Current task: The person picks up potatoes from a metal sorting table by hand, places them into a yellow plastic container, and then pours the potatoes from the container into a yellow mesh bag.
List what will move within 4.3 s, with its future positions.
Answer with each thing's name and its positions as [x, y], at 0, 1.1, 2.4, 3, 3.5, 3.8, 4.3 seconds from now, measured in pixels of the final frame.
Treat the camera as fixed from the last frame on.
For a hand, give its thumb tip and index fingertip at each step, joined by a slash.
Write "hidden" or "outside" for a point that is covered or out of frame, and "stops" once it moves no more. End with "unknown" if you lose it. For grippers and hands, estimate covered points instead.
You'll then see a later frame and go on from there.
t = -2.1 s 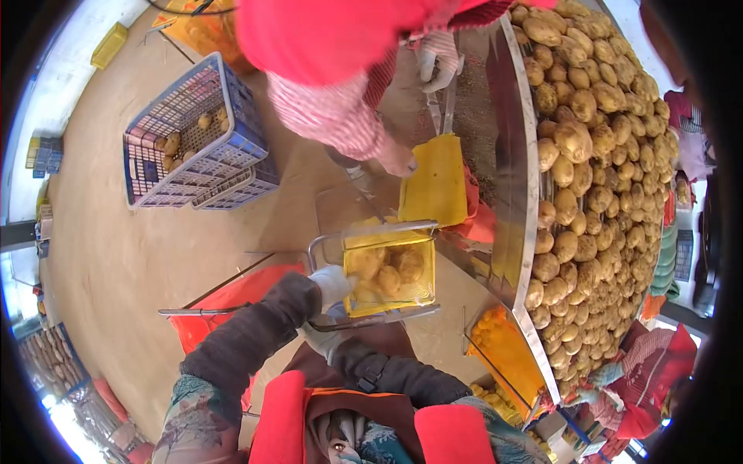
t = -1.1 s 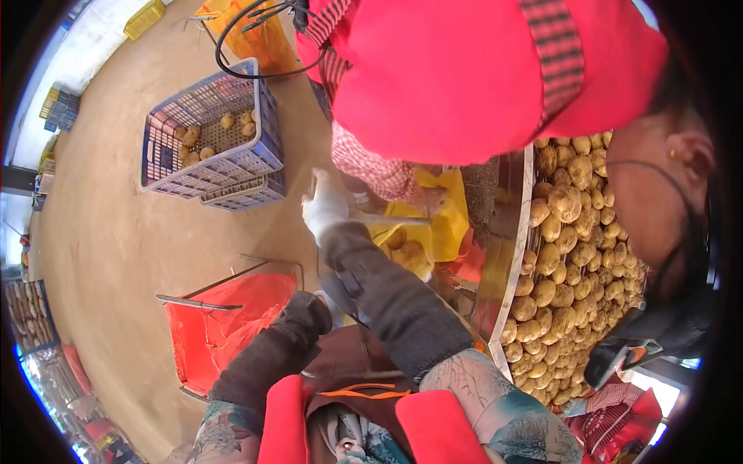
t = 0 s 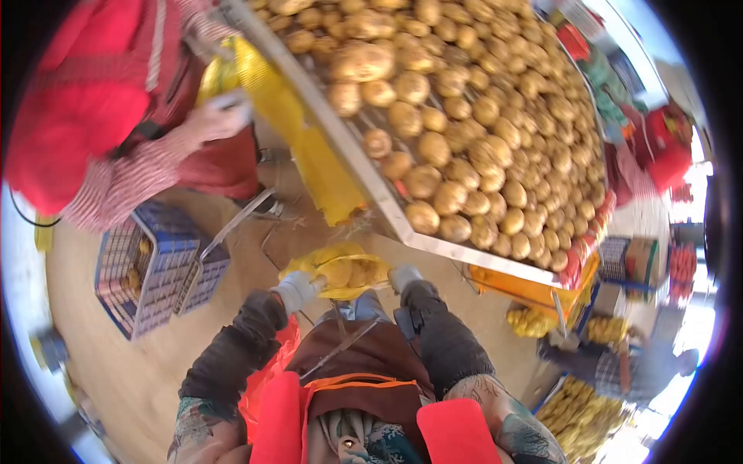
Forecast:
yellow mesh bag of potatoes: [340, 273] [518, 393] [556, 336] [556, 336] [556, 336] hidden hidden
left hand: [327, 283]/[315, 289] [517, 384]/[508, 379] [552, 319]/[552, 312] [508, 399]/[503, 399] [455, 415]/[452, 410] [439, 414]/[437, 409] [542, 338]/[531, 321]
right hand: [387, 274]/[391, 277] [528, 411]/[524, 410] [568, 342]/[566, 342] [564, 367]/[562, 366] [560, 365]/[563, 355] [581, 319]/[595, 304] [582, 216]/[592, 205]

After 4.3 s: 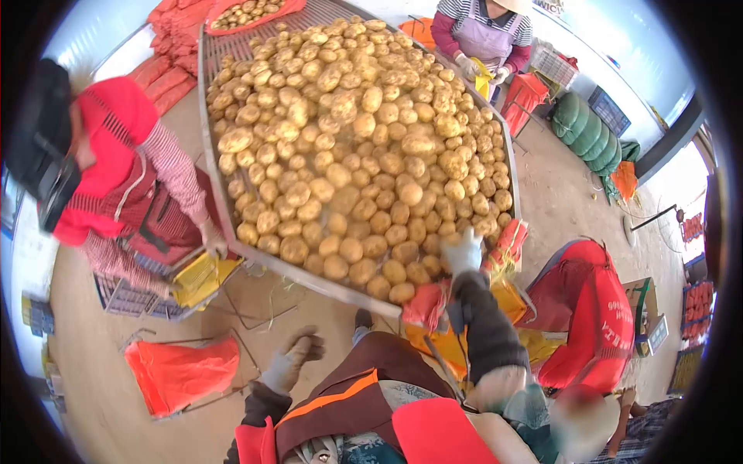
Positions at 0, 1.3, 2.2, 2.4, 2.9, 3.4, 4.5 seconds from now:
pair of potatoes, large and small: hidden [307, 181] [262, 212] [196, 239] [182, 288] hidden hidden
large round potato: hidden [321, 115] [315, 207] [284, 221] [188, 258] hidden hidden
left hand: [306, 338]/[314, 328] [294, 169]/[317, 182] [242, 195]/[276, 201] [176, 232]/[204, 225] [167, 279]/[177, 275] [207, 203]/[199, 190] [303, 162]/[326, 169]
right hand: [438, 242]/[460, 231] [319, 123]/[331, 107] [321, 189]/[315, 189] [290, 192]/[283, 199] [184, 243]/[192, 245] [333, 158]/[344, 136] [371, 118]/[375, 101]

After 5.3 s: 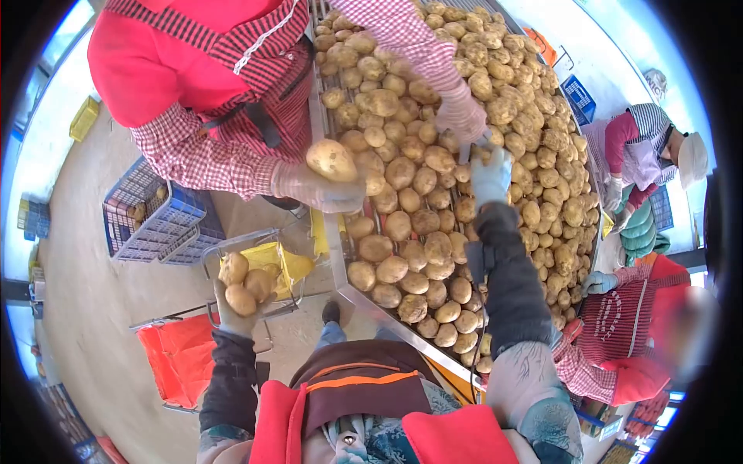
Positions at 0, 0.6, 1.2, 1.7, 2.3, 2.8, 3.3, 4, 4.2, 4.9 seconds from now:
small potato: hidden hidden hidden [430, 248] [366, 267] [333, 286] hidden hidden hidden hidden
left hand: [218, 279]/[242, 268] [373, 246]/[368, 224] [362, 217]/[361, 201] [357, 219]/[346, 200] [342, 223]/[340, 211] [178, 257]/[199, 244] [151, 352]/[152, 352] [464, 292]/[480, 279] [464, 306]/[471, 294] [446, 229]/[457, 223]
right hand: [478, 154]/[490, 149] [550, 237]/[574, 213] [401, 206]/[403, 195] [416, 255]/[425, 227] [360, 268]/[364, 249] [345, 280]/[336, 264] [389, 283]/[397, 258] [496, 256]/[498, 241] [498, 251]/[498, 238] [534, 275]/[526, 261]

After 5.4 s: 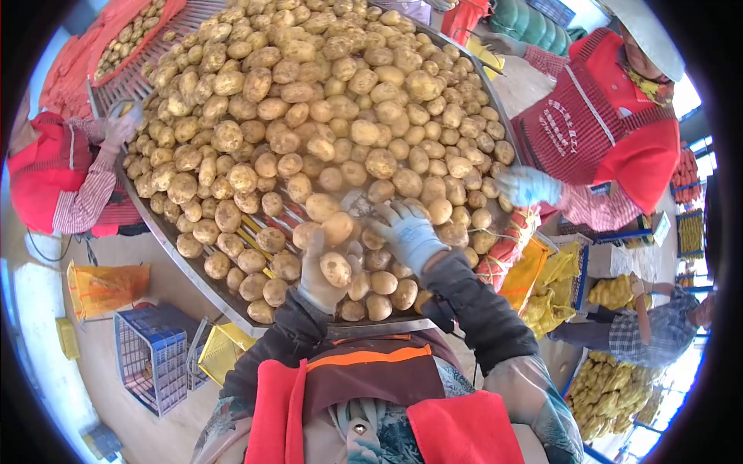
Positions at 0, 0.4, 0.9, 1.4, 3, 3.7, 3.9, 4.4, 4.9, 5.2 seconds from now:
handful of small potatoes: [336, 269] [356, 255] [319, 289] [331, 315] [239, 371] [399, 333] [435, 348] [379, 396] outside outside
left hand: [312, 231]/[341, 226] [330, 227]/[371, 226] [290, 263]/[328, 261] [302, 309]/[332, 287] [208, 370]/[225, 350] [376, 309]/[399, 312] [422, 320]/[439, 325] [352, 391]/[381, 387] outside outside
right hand: [383, 242]/[377, 219] [433, 237]/[438, 216] [399, 247]/[407, 227] [364, 249]/[367, 230] [228, 291]/[226, 279] [457, 315]/[429, 298] unknown

